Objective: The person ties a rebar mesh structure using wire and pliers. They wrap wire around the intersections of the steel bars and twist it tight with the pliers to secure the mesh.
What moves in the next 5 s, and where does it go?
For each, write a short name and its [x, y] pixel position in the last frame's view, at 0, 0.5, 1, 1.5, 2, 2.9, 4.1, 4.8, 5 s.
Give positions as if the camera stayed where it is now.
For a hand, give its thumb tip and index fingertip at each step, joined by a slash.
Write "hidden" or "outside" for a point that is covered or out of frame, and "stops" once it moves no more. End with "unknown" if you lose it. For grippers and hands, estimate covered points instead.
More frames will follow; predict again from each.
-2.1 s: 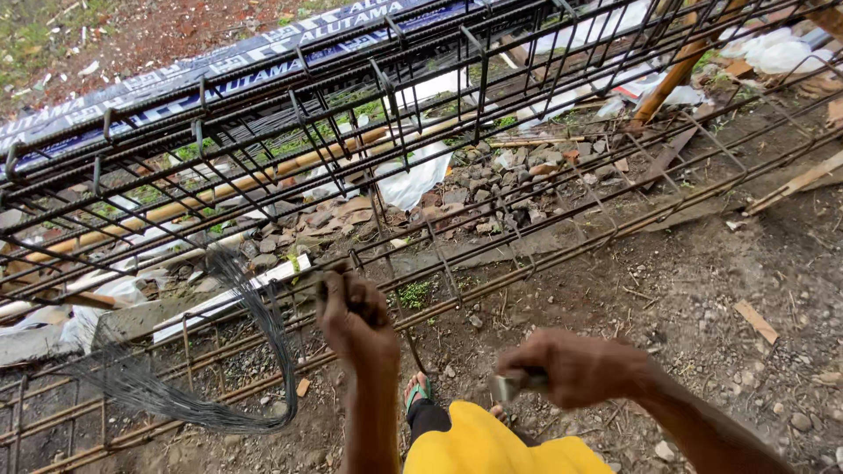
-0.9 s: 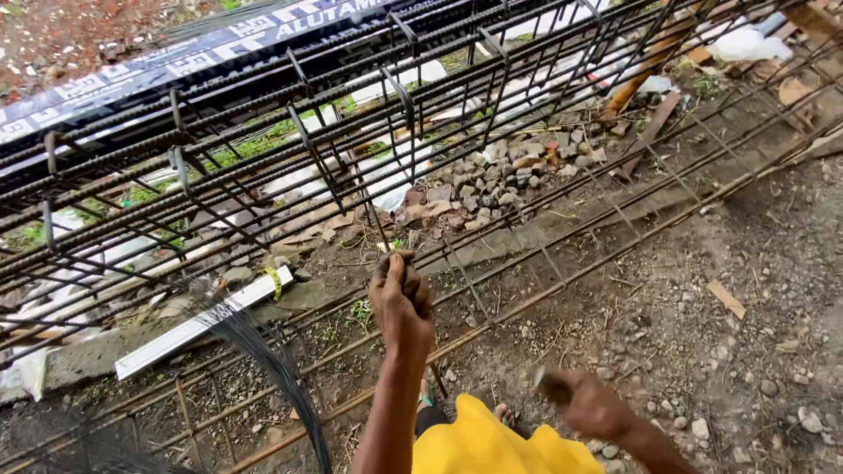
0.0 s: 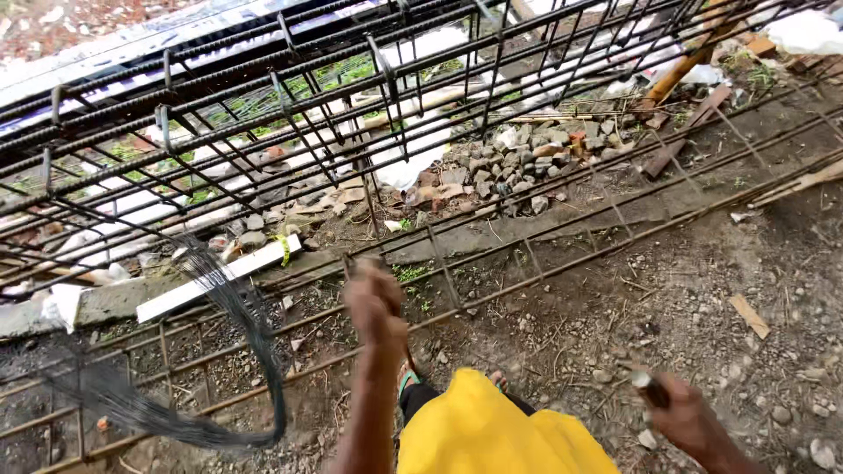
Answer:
red-handled pliers: [651, 391] [517, 370] [517, 336] [495, 291] [477, 251] [492, 265] [470, 278] [474, 296] [469, 284]
left hand: [369, 264]/[383, 287] [428, 296]/[439, 296] [443, 261]/[437, 281] [436, 253]/[432, 268] [428, 220]/[418, 241] [416, 213]/[411, 228] [433, 258]/[434, 268] [417, 248]/[426, 260] [418, 245]/[427, 256]
right hand: [636, 395]/[628, 380] [493, 376]/[480, 365] [507, 342]/[504, 332] [504, 307]/[489, 285] [475, 266]/[470, 260] [485, 268]/[483, 265] [463, 285]/[462, 286] [454, 287]/[456, 293] [451, 278]/[450, 284]

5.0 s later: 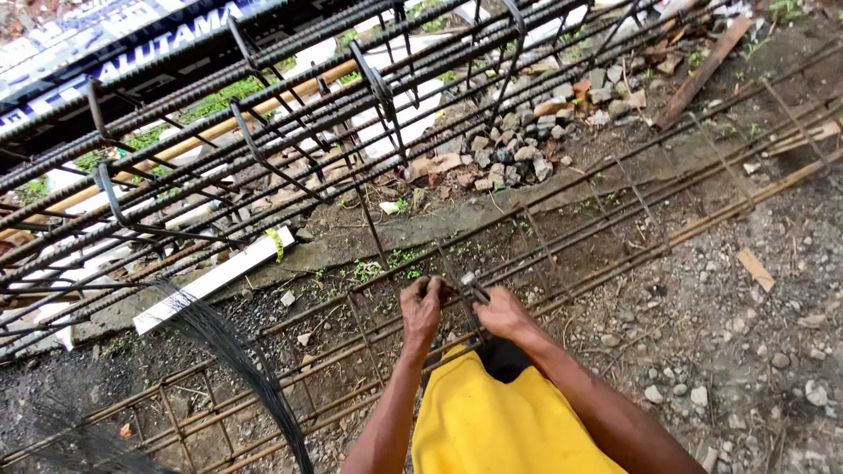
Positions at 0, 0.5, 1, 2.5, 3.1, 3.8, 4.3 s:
red-handled pliers: [493, 311] [494, 311] [498, 324] [511, 314] [485, 290] [497, 313] [490, 292]
left hand: [435, 280]/[446, 289] [443, 287]/[452, 297] [459, 305]/[464, 304] [467, 286]/[461, 308] [469, 289]/[465, 313] [457, 291]/[459, 299] [458, 313]/[459, 315]

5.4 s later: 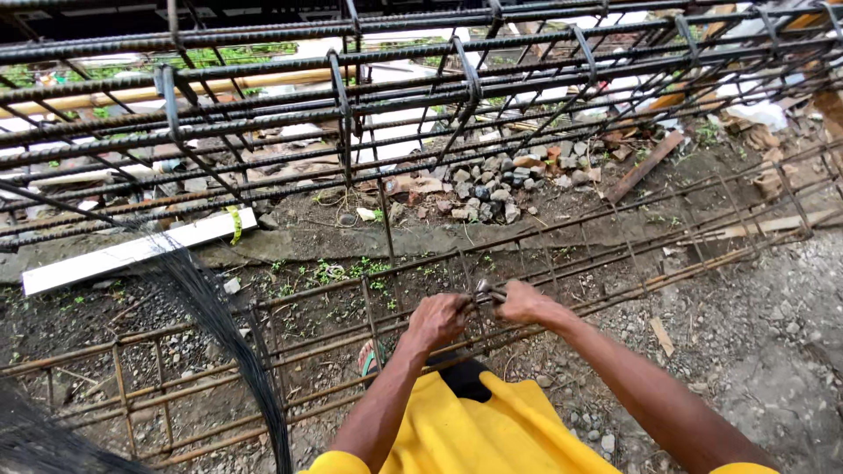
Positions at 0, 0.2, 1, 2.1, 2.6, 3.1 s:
red-handled pliers: [503, 299] [489, 277] [557, 340] [547, 322] [538, 314] [549, 335]
left hand: [467, 309]/[459, 315] [464, 312]/[460, 318] [470, 318]/[473, 318] [502, 325]/[488, 287] [520, 314]/[529, 294] [540, 319]/[538, 313]
right hand: [491, 315]/[501, 319] [487, 296]/[486, 296] [538, 345]/[522, 326] [514, 317]/[521, 326] [554, 331]/[557, 326] [565, 350]/[561, 314]

